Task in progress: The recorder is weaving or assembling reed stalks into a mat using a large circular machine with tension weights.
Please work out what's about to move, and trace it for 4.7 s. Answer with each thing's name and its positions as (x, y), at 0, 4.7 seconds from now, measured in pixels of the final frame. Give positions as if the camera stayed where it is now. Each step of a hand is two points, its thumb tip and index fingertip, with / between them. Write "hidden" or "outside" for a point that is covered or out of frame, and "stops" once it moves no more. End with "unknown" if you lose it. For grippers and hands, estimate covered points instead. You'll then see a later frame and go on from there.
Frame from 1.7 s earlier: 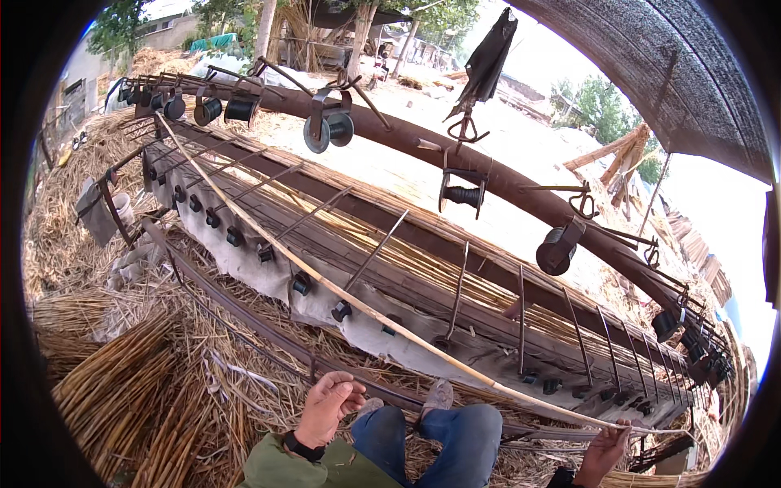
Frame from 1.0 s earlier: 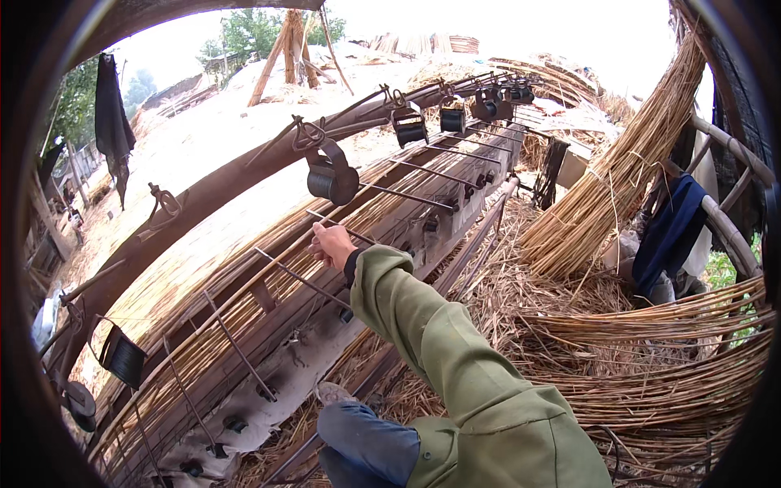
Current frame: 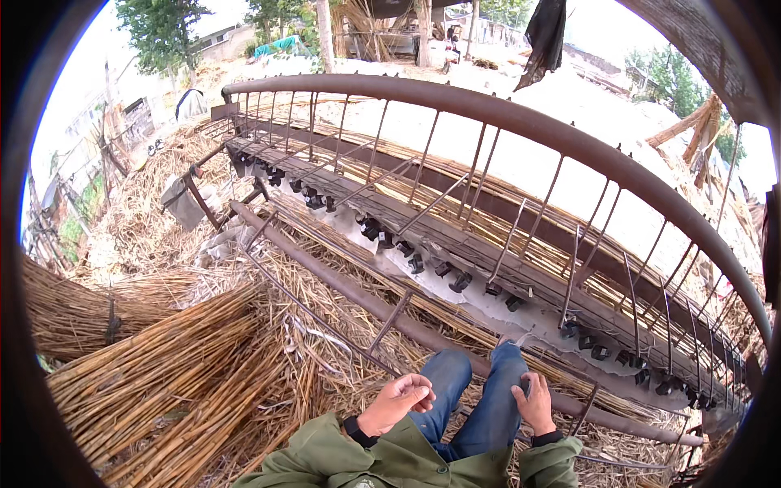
right hand: (514, 390)/(526, 374) (519, 358)/(511, 363)

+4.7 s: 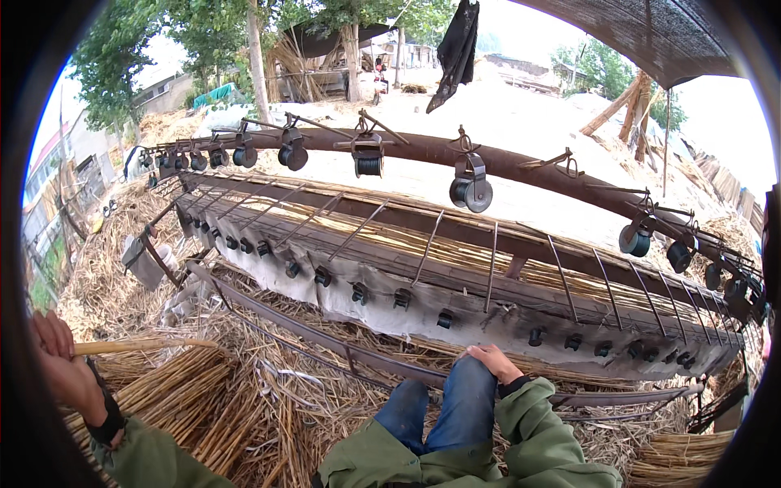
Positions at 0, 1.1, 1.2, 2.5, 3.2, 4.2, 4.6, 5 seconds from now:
thick yellow reed stalk: (104, 346) (679, 315) (683, 361) (457, 388) (303, 324) (357, 288) (513, 263) (525, 230)
right hand: (470, 349)/(465, 356) (746, 290)/(729, 301) (734, 343)/(722, 347) (667, 385)/(669, 384) (616, 386)/(615, 382) (502, 347)/(491, 335) (502, 402)/(490, 399) (515, 428)/(506, 426)

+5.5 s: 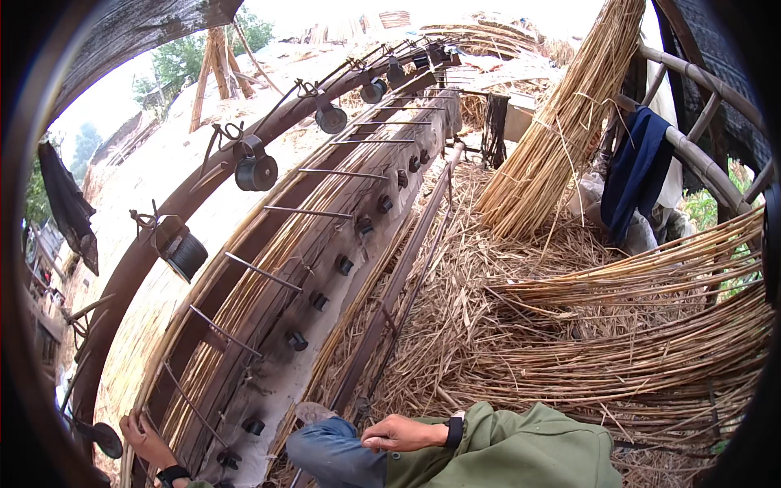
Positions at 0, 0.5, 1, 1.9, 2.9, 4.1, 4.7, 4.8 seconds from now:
thick yellow reed stalk: (179, 317) (193, 336) (172, 370) hidden hidden hidden hidden hidden
left hand: (137, 418)/(130, 413) (157, 409)/(151, 407) (175, 418)/(148, 405) (288, 453)/(281, 445) (337, 482)/(334, 470) (318, 436)/(307, 426) stops
right hand: (367, 442)/(366, 444) (362, 449)/(362, 450) (370, 456)/(371, 457) (360, 442)/(372, 441) (311, 454)/(300, 449) (484, 364)/(486, 360) (497, 360)/(499, 356) (501, 360)/(502, 356)

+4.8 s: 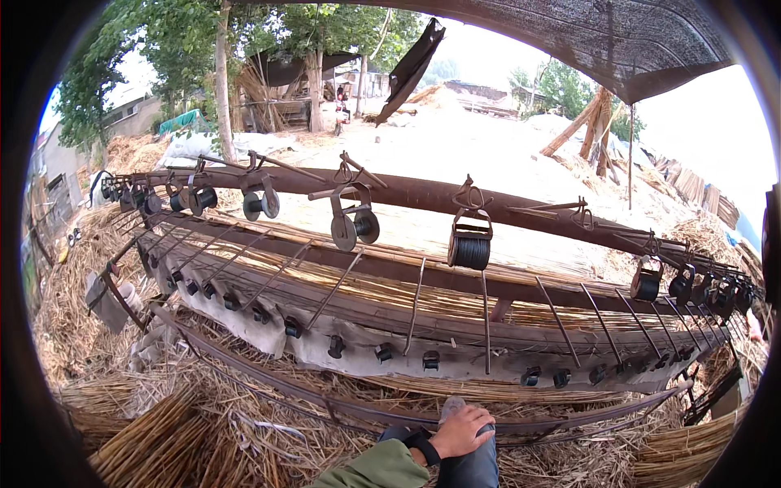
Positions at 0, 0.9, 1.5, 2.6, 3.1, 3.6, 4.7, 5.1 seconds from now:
thin tan reed stalk: hidden (401, 439) (416, 480) (568, 379) (586, 371) (539, 360) (413, 253) hidden
left hand: (492, 432)/(491, 421) (298, 380)/(309, 384) (164, 359)/(162, 354) (228, 373)/(232, 383) (221, 369)/(232, 375) (185, 338)/(196, 336) (320, 274)/(320, 271) (404, 381)/(406, 379)
right hand: outside (480, 456)/(481, 449) (605, 464)/(606, 461) (618, 377)/(613, 376) (626, 360)/(620, 361) (618, 336)/(612, 337) (546, 475)/(548, 472) outside/(549, 487)

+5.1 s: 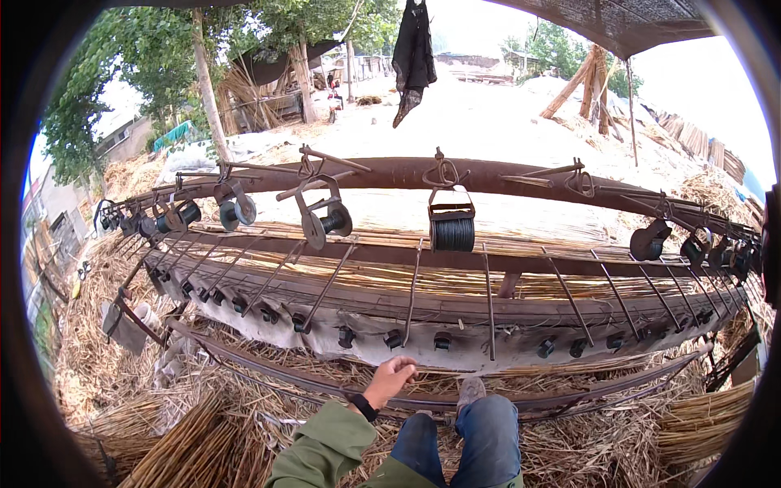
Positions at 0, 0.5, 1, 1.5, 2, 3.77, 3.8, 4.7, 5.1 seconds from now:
slender reed stalk: hidden hidden hidden (467, 168) (334, 375) (634, 288) (638, 285) (608, 260) (608, 260)
slender reed stalk: hidden hidden hidden (408, 177) (322, 399) (473, 462) (476, 462) (565, 383) (396, 410)
left hand: (411, 368)/(414, 365) (510, 422)/(513, 415) (513, 420)/(515, 414) (515, 441)/(525, 411) (334, 389)/(347, 389) (444, 456)/(449, 458) (447, 456)/(452, 458) (428, 442)/(434, 433) (336, 399)/(344, 400)
right hand: (565, 470)/(568, 467) (568, 476)/(572, 473) (573, 484)/(577, 478) (515, 441)/(515, 429) (502, 437)/(500, 428) (644, 285)/(640, 288) (647, 283)/(644, 286) (740, 360)/(729, 356) (624, 396)/(617, 397)

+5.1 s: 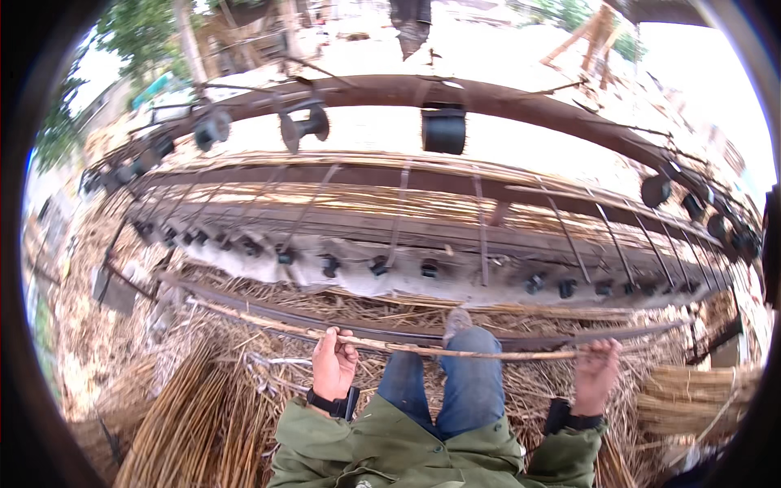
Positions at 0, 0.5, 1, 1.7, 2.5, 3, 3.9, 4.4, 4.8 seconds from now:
slender reed stalk: (378, 345) (292, 301) (268, 274) (203, 215) hidden hidden hidden hidden hidden
left hand: (314, 336)/(324, 336) (302, 297)/(309, 296) (294, 278)/(302, 279) (206, 208)/(209, 211) (275, 423)/(275, 418) outside outside outside outside
right hand: (614, 345)/(608, 344) (571, 313)/(560, 311) (475, 314)/(466, 327) (483, 339)/(482, 356) (475, 319)/(477, 322) (479, 309)/(481, 314) (532, 293)/(528, 302) (579, 286)/(576, 295) (545, 293)/(540, 301)

